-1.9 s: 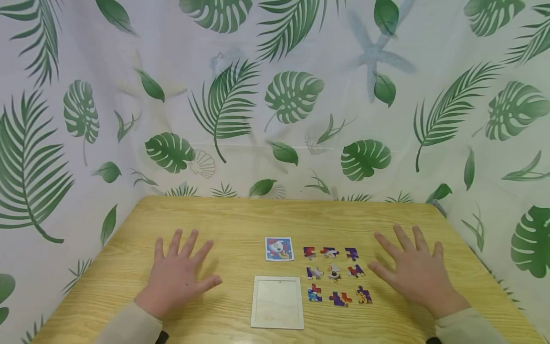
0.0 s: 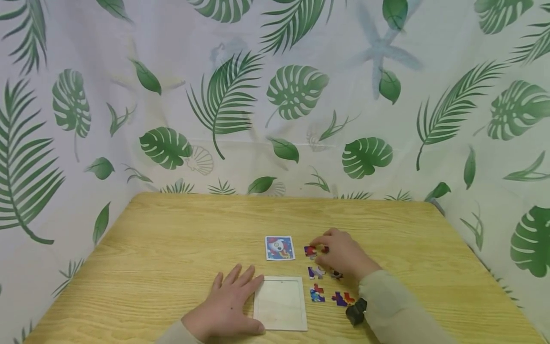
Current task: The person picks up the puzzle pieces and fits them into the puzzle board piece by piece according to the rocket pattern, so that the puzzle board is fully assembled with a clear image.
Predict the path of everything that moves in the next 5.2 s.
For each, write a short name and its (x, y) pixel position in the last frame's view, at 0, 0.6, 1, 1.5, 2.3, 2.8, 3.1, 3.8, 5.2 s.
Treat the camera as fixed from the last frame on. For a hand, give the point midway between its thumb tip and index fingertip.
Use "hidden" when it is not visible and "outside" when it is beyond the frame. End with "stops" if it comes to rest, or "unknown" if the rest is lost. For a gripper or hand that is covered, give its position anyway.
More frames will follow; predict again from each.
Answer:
red and purple corner puzzle piece: (310, 251) (310, 253) (310, 260) (310, 260) (307, 252) (284, 273) (271, 288) (266, 288) (264, 287)
right hand: (318, 245) (318, 248) (322, 250) (319, 255) (316, 248) (296, 268) (283, 280) (283, 289) (291, 277)

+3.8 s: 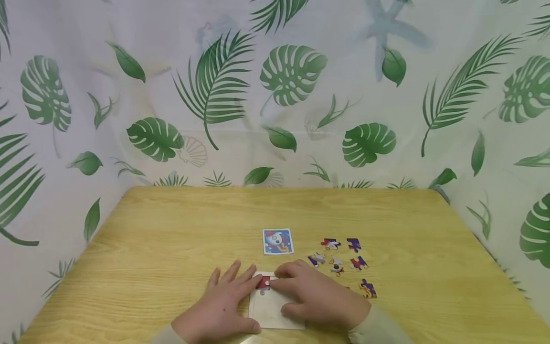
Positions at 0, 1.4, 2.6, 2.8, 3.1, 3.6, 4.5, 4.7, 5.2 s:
red, white and purple edge puzzle piece: (331, 244) (331, 244) (330, 243) (331, 243) (331, 243) (330, 241) (279, 279) stops
right hand: (281, 284) (290, 271) (337, 234) (336, 236) (336, 237) (335, 235) (288, 269) stops

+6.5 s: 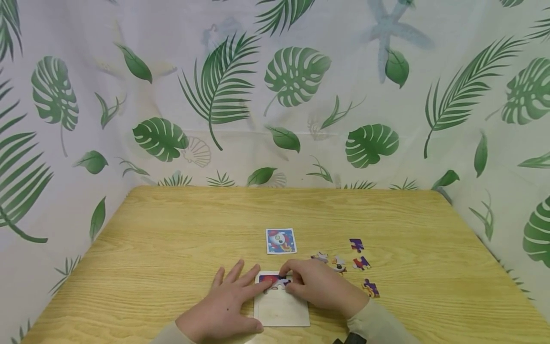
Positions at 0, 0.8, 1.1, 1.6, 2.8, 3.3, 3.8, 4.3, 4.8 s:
dark purple corner puzzle piece: (357, 245) (357, 245) (357, 245) (357, 245) (359, 245) (357, 245) (342, 247) (316, 264) (299, 280)
right hand: (290, 273) (307, 254) (330, 239) (361, 233) (362, 239) (359, 239) (347, 242) (323, 257) (308, 269)

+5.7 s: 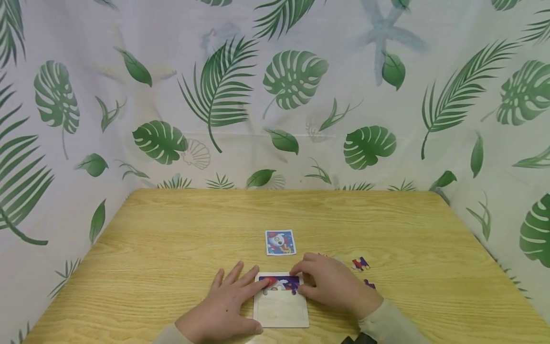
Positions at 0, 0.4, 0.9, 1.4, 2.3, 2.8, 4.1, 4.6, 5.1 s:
white and purple edge puzzle piece: hidden hidden hidden hidden (319, 259) (319, 261) (297, 276) (272, 290) (266, 294)
right hand: (301, 273) (301, 274) (301, 273) (308, 264) (329, 252) (327, 255) (307, 267) (284, 281) (279, 287)

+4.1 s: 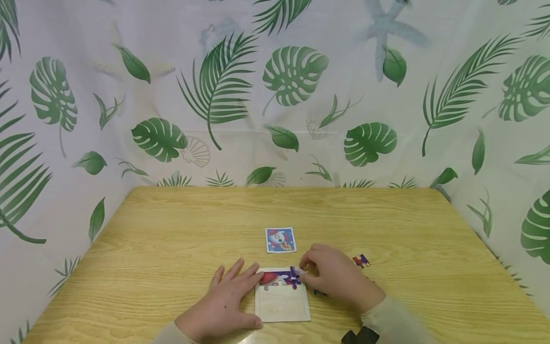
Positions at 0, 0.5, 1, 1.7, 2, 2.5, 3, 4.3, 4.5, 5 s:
white and purple edge puzzle piece: (297, 273) (272, 287) (267, 292) stops
right hand: (307, 264) (285, 278) (280, 285) (281, 287) (281, 287) (281, 286) (282, 283) (345, 253) stops

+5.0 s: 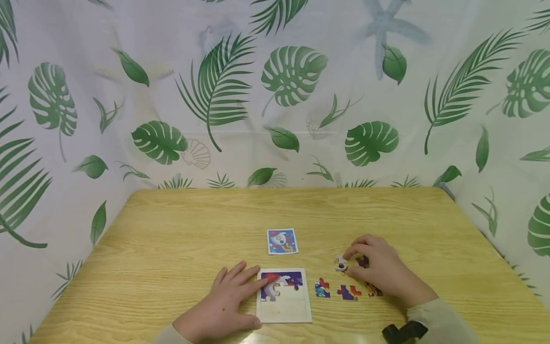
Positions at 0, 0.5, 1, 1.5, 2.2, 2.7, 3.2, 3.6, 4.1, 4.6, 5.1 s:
white center puzzle piece with black spot: (341, 265) (341, 265) (340, 272) (339, 267) (339, 266) (325, 268) (289, 286) (282, 292) stops
right hand: (347, 257) (347, 257) (348, 260) (347, 260) (345, 261) (333, 263) (302, 277) (295, 283) (294, 283) stops

